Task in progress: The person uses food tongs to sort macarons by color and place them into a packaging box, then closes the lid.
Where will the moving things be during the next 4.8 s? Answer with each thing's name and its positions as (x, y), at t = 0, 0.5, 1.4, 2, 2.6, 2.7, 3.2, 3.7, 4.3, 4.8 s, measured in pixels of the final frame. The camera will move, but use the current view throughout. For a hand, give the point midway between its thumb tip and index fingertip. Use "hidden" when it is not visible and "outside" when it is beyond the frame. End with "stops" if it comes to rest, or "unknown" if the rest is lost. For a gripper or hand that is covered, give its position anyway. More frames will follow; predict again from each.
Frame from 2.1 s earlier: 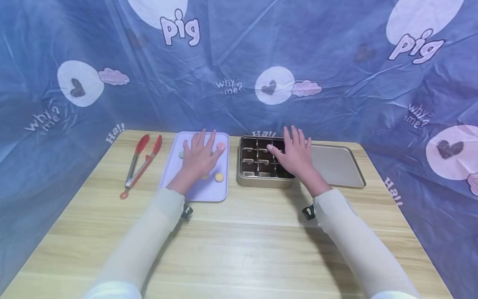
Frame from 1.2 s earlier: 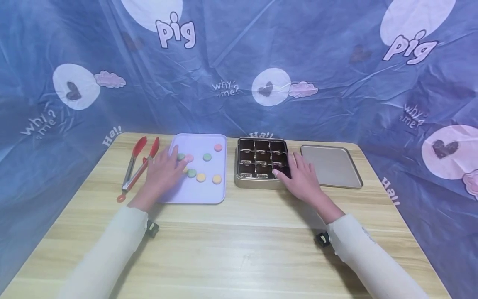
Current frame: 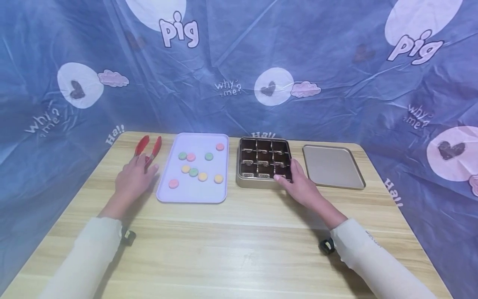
left hand: (153, 162) (144, 166) (137, 180) (137, 180) (133, 176) (132, 175) (136, 169) (136, 172) (137, 170) (139, 167)

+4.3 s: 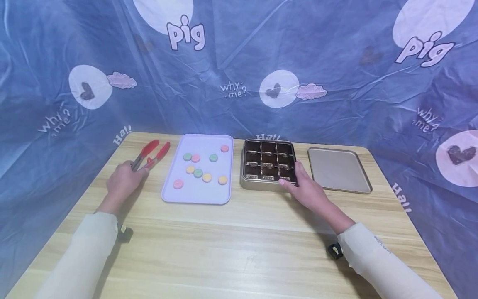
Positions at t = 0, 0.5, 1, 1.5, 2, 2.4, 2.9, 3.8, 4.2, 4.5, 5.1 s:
red-tipped metal food tongs: (145, 162) (148, 161) (156, 161) (173, 162) (185, 165) (188, 165) (188, 168) stops
left hand: (143, 170) (145, 167) (155, 164) (171, 168) (183, 170) stops

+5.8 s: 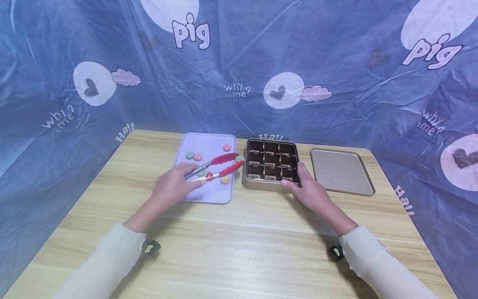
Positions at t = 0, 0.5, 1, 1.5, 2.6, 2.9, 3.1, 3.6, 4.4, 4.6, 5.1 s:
red-tipped metal food tongs: (206, 172) (217, 176) (219, 178) (217, 178) (180, 180) (173, 184) (170, 186) (168, 185) (170, 183) stops
green macaron: (239, 158) (251, 167) (252, 170) (255, 177) stops
left hand: (204, 176) (215, 180) (216, 182) (214, 182) (176, 187) (170, 192) (168, 193) (166, 193) (166, 190) stops

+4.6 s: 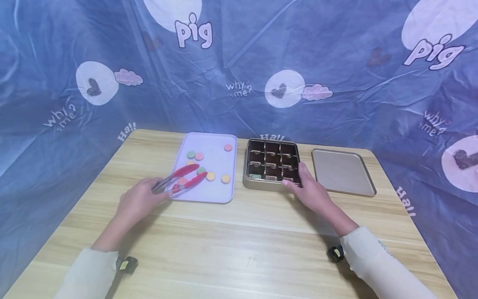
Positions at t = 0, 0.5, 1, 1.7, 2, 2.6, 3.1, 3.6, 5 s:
red-tipped metal food tongs: (172, 182) (173, 182) (172, 182) (168, 183) (165, 185) (162, 186) (162, 186) (165, 187) (171, 190)
green macaron: (202, 170) (201, 169) (199, 169) (189, 175) (189, 175) (189, 175) (191, 176) (193, 178) (202, 179)

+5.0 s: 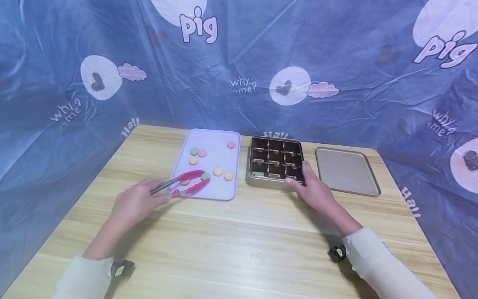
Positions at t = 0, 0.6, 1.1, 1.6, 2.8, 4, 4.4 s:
red-tipped metal food tongs: (174, 187) (175, 184) (182, 178) (195, 170) (230, 158) (231, 157) (226, 156)
green macaron: (205, 176) (207, 174) (214, 168) (227, 160) (259, 152) (259, 160) (259, 160)
left hand: (169, 191) (169, 188) (176, 182) (189, 172) (229, 161) (231, 159) (224, 160)

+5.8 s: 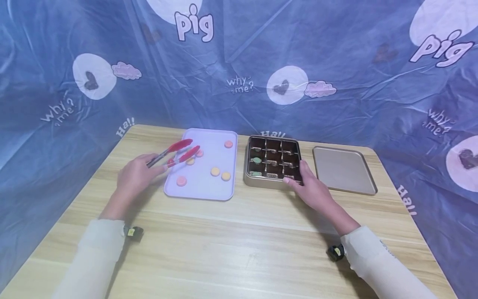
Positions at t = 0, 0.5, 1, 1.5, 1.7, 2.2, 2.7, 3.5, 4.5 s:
red-tipped metal food tongs: (167, 157) (162, 160) (162, 161) (163, 161) (163, 160) (163, 162) (162, 162) (168, 157) (199, 150)
green macaron: (190, 151) (190, 151) (190, 151) (191, 151) (192, 151) (193, 152) (193, 152) (199, 146) (229, 141)
left hand: (164, 160) (160, 163) (159, 165) (159, 164) (160, 163) (159, 164) (159, 166) (165, 160) (196, 152)

